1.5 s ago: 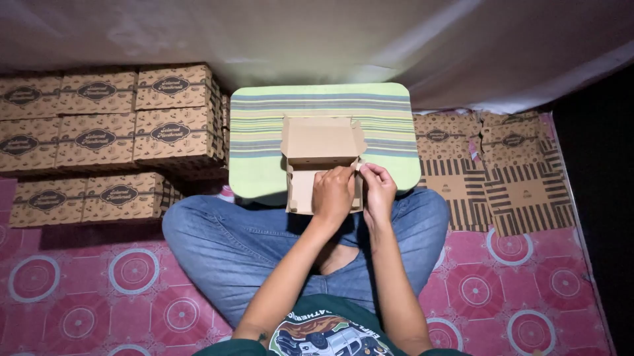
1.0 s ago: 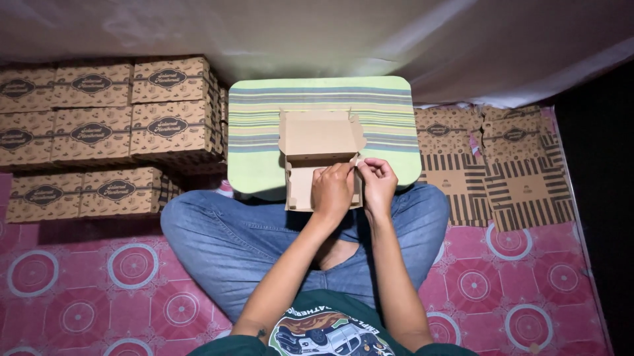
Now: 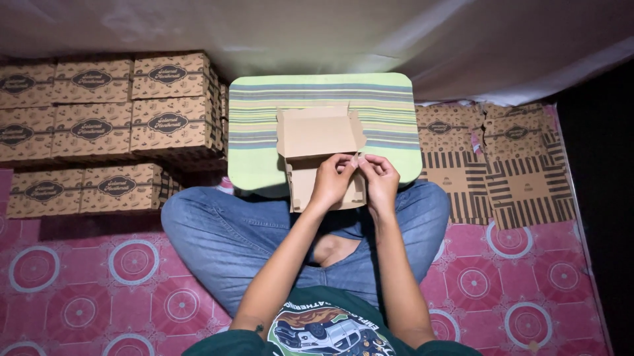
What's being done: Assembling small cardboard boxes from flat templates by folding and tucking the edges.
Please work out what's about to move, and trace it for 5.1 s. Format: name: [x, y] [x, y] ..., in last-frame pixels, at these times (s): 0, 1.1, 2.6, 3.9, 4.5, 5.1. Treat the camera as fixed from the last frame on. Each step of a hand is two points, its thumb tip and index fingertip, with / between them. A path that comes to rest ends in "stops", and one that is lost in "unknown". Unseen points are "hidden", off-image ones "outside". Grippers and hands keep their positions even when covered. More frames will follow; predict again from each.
brown printed cardboard box: [320, 155] [328, 151] [334, 149] [330, 158] [333, 159] [323, 164]
left hand: [356, 166]/[355, 161] [338, 170]/[344, 160] [303, 118]/[303, 89] [302, 122]/[304, 117] [303, 123]/[303, 111] [275, 120]/[275, 111]
right hand: [361, 160]/[366, 155] [361, 161]/[363, 163] [314, 98]/[322, 90] [309, 133]/[312, 122] [308, 126]/[309, 124] [380, 151]/[388, 147]

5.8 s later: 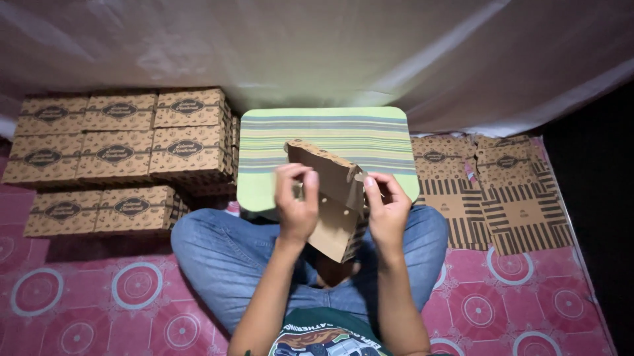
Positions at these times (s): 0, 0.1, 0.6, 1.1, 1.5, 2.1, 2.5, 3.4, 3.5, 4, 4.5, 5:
brown printed cardboard box: [332, 198] [333, 202] [336, 204] [336, 206] [335, 207] [334, 205] [334, 206] [335, 154] [330, 148] [330, 159] stops
left hand: [313, 169]/[311, 168] [331, 174]/[335, 172] [337, 182]/[340, 180] [343, 184]/[342, 178] [348, 185]/[345, 177] [339, 182]/[340, 179] [342, 188]/[351, 178] [295, 114]/[297, 99] [293, 116]/[297, 99] [297, 167]/[304, 151] [300, 185]/[305, 171] [299, 187]/[303, 174]
right hand: [367, 179]/[366, 174] [364, 176]/[363, 173] [356, 182]/[353, 179] [352, 183]/[351, 180] [349, 184]/[348, 180] [343, 186]/[345, 177] [342, 186]/[351, 173] [376, 113]/[375, 101] [371, 114]/[370, 98] [370, 162]/[361, 148] [364, 186]/[357, 171] [364, 186]/[358, 173]

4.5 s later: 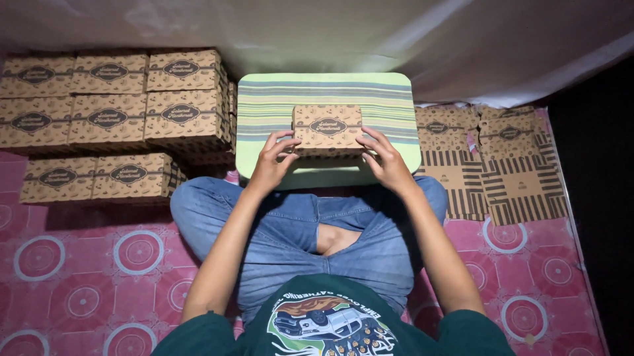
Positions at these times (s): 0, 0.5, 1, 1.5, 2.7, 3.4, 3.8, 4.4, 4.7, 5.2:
brown printed cardboard box: [328, 131] [328, 131] [325, 131] [328, 128] [334, 122] [254, 135] [50, 169] [37, 175] [68, 173] [68, 173]
left hand: [297, 154]/[301, 139] [295, 157]/[300, 143] [298, 165]/[298, 139] [316, 124]/[302, 93] [313, 132]/[292, 114] [250, 166]/[246, 168] [52, 202]/[59, 207] [23, 198]/[43, 205] [23, 209]/[34, 233] [272, 142]/[267, 125]
right hand: [363, 155]/[355, 139] [363, 155]/[356, 140] [359, 159]/[355, 142] [354, 116]/[361, 88] [362, 122]/[378, 106] [376, 136]/[379, 123] [406, 153]/[402, 140] [405, 153]/[396, 143] [410, 159]/[404, 151] [379, 142]/[393, 126]

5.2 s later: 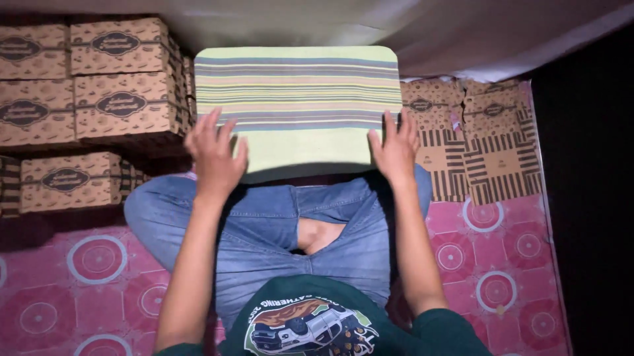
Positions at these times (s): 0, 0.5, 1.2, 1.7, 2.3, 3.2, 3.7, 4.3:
flat cardboard box template: [500, 141] [500, 141] [500, 141] [500, 141] [502, 135] [504, 139] [503, 152] [502, 156]
left hand: [245, 138]/[237, 118] [258, 133]/[240, 107] [253, 131]/[236, 105] [255, 131]/[240, 106] [259, 128]/[243, 104] [262, 124]/[246, 101] [261, 128]/[245, 106] [261, 130]/[245, 107]
right hand: [370, 133]/[386, 113] [382, 118]/[394, 96] [439, 110]/[448, 105] [466, 102]/[469, 82] [479, 93]/[474, 86] [503, 99]/[494, 82] [502, 115]/[500, 108] [516, 125]/[516, 128]

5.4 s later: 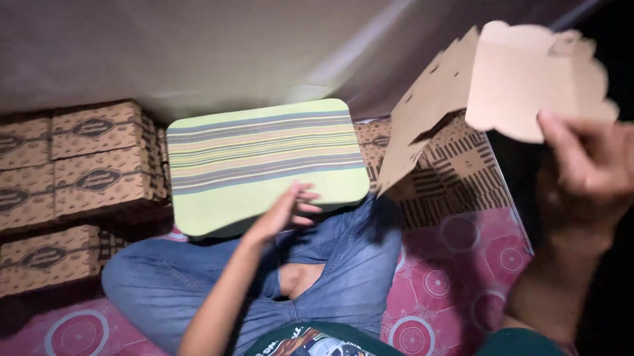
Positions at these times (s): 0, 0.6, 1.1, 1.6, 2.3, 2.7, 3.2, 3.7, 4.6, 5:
flat cardboard box template: [474, 99] [308, 155] [265, 166] [275, 158] [278, 157] [278, 157] [278, 157] [279, 157] [272, 161] [269, 158]
left hand: [294, 183]/[312, 185] [222, 189]/[216, 181] [224, 195]/[198, 168] [263, 194]/[245, 177] [267, 181]/[254, 164] [268, 181]/[254, 165] [268, 181]/[254, 164] [268, 182]/[255, 164] [220, 205]/[206, 178] [219, 246]/[225, 211]
right hand: [558, 127]/[548, 114] [393, 174]/[389, 175] [330, 182]/[331, 177] [331, 141]/[336, 128] [320, 114]/[319, 108] [318, 112]/[317, 108] [328, 107]/[328, 101] [322, 114]/[319, 109] [315, 157]/[328, 133] [299, 201]/[298, 171]

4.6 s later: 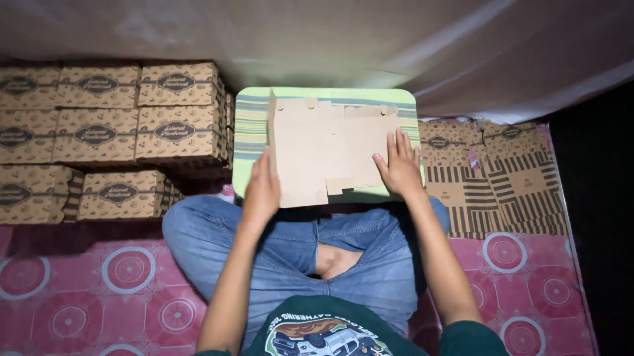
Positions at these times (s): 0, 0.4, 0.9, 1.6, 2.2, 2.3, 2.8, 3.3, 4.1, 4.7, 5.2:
flat cardboard box template: [338, 148] [333, 144] [331, 140] [333, 136] [326, 135] stops
left hand: [276, 179]/[269, 150] [262, 217]/[276, 186] [273, 173]/[262, 150] [286, 174]/[275, 166] [300, 182]/[304, 170] [309, 181]/[312, 169] [314, 196]/[329, 173] [314, 199]/[327, 172] [314, 199]/[328, 172] [308, 190]/[299, 160] [278, 194]/[281, 191]
right hand: [374, 155]/[390, 134] [350, 193]/[357, 164] [323, 173]/[326, 157] [312, 175]/[321, 152] [343, 170]/[344, 149] [338, 168]/[342, 145] [354, 174]/[357, 149] [361, 172]/[366, 150] [391, 168]/[402, 142] [408, 157]/[409, 144] [405, 136]/[405, 129]

